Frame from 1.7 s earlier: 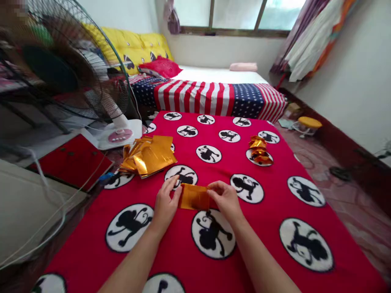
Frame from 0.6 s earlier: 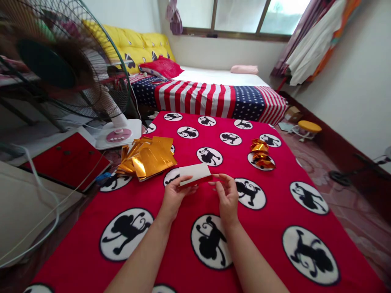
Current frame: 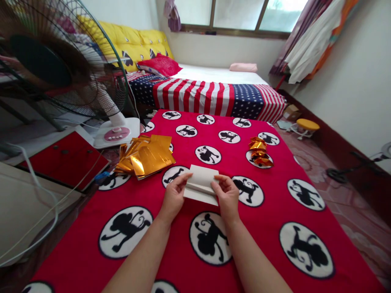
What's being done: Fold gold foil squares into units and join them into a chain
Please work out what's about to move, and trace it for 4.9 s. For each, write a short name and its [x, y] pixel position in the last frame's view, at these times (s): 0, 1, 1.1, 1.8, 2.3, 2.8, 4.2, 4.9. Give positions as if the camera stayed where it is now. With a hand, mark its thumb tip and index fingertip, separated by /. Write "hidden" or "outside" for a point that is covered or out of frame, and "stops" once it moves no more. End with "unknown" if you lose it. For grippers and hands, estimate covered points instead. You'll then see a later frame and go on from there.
gold foil square with gray-white backing: [201, 185] [183, 170] [187, 172] [200, 183] [199, 195] [197, 191] [198, 188] [199, 185]
left hand: [193, 185]/[192, 176] [182, 175]/[182, 170] [183, 176]/[183, 173] [189, 180]/[193, 178] [199, 192]/[196, 185] [189, 183]/[187, 172] [185, 206]/[195, 194] [191, 187]/[190, 189]
right hand: [213, 182]/[215, 178] [188, 204]/[185, 186] [193, 197]/[189, 192] [207, 184]/[206, 183] [209, 184]/[212, 178] [209, 185]/[210, 190] [209, 197]/[205, 194] [209, 190]/[210, 188]

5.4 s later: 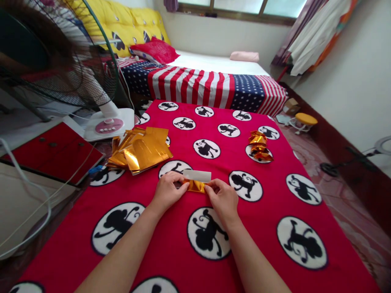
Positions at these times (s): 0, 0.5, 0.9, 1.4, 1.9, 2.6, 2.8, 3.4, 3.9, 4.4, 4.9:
left hand: [187, 183]/[185, 185] [187, 183]/[187, 177] [186, 181]/[186, 182] [184, 182]/[183, 184] [184, 183]/[182, 185] [184, 182]/[181, 188] stops

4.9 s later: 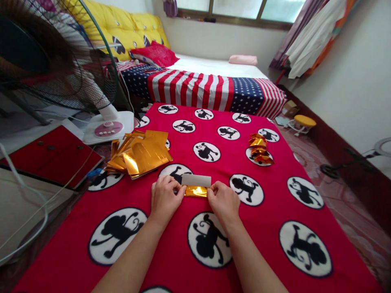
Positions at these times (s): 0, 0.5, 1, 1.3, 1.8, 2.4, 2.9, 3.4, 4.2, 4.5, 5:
left hand: [183, 186]/[179, 193] [184, 187]/[184, 186] [192, 188]/[186, 187] [191, 192]/[186, 186] [184, 192]/[186, 186] [187, 190]/[185, 186] [185, 189]/[185, 187] [188, 186]/[187, 182] [189, 200]/[193, 183] stops
right hand: [213, 190]/[212, 193] [212, 191]/[209, 189] [201, 187]/[208, 188] [198, 192]/[208, 188] [214, 195]/[209, 190] [214, 189]/[210, 181] [172, 220]/[190, 189] [191, 211]/[202, 185] [197, 204]/[203, 183] [172, 207]/[183, 181] [197, 206]/[210, 185]

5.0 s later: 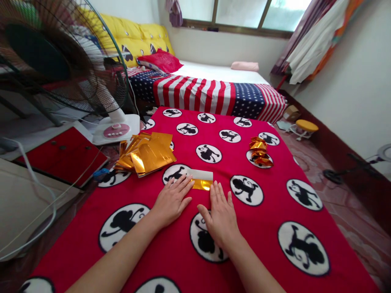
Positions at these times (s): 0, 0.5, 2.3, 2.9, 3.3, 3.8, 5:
right hand: [199, 203]/[212, 185] [190, 202]/[205, 181] [207, 197]/[209, 177] [203, 186]/[212, 172] [205, 182]/[204, 180] [208, 181]/[205, 182] [210, 182]/[213, 174]

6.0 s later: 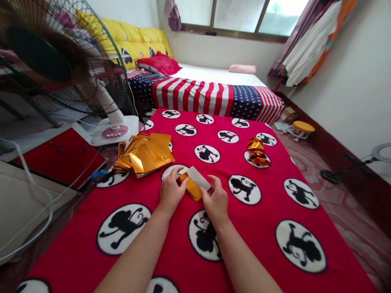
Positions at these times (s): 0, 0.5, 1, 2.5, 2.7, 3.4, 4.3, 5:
left hand: [187, 179]/[184, 169] [188, 183]/[193, 189] [190, 194]/[195, 191] [192, 193]/[198, 193] [192, 193]/[198, 194] [197, 193]/[197, 195] [195, 188]/[194, 192] [195, 188]/[194, 192]
right hand: [204, 188]/[208, 177] [209, 197]/[199, 193] [207, 197]/[199, 195] [205, 192]/[202, 192] stops

